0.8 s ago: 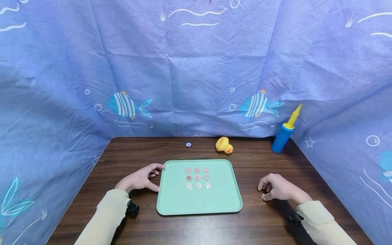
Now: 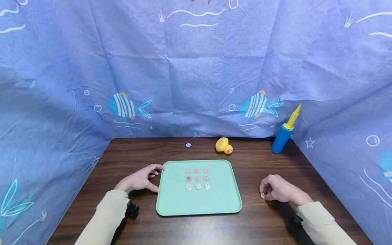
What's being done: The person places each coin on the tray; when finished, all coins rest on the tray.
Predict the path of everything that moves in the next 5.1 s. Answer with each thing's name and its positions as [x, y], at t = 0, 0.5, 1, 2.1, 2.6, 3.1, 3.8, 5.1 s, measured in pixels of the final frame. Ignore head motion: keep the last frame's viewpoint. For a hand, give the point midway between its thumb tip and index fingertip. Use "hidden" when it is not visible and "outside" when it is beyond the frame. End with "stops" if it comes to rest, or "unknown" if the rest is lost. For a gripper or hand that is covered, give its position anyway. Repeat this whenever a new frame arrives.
small silver coin: [263, 195] [262, 196] [262, 195] [260, 194] [252, 192] [234, 186] [204, 194] [189, 196]
right hand: [265, 198] [265, 199] [265, 198] [261, 197] [253, 193] [236, 185] [205, 196] [188, 198]

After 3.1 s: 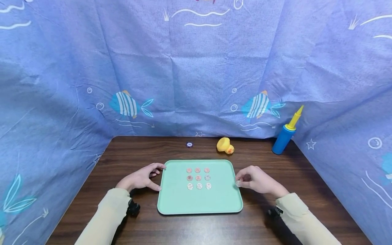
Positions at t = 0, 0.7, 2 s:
small silver coin: [236, 186] [206, 194] [191, 195]
right hand: [237, 185] [206, 195] [190, 197]

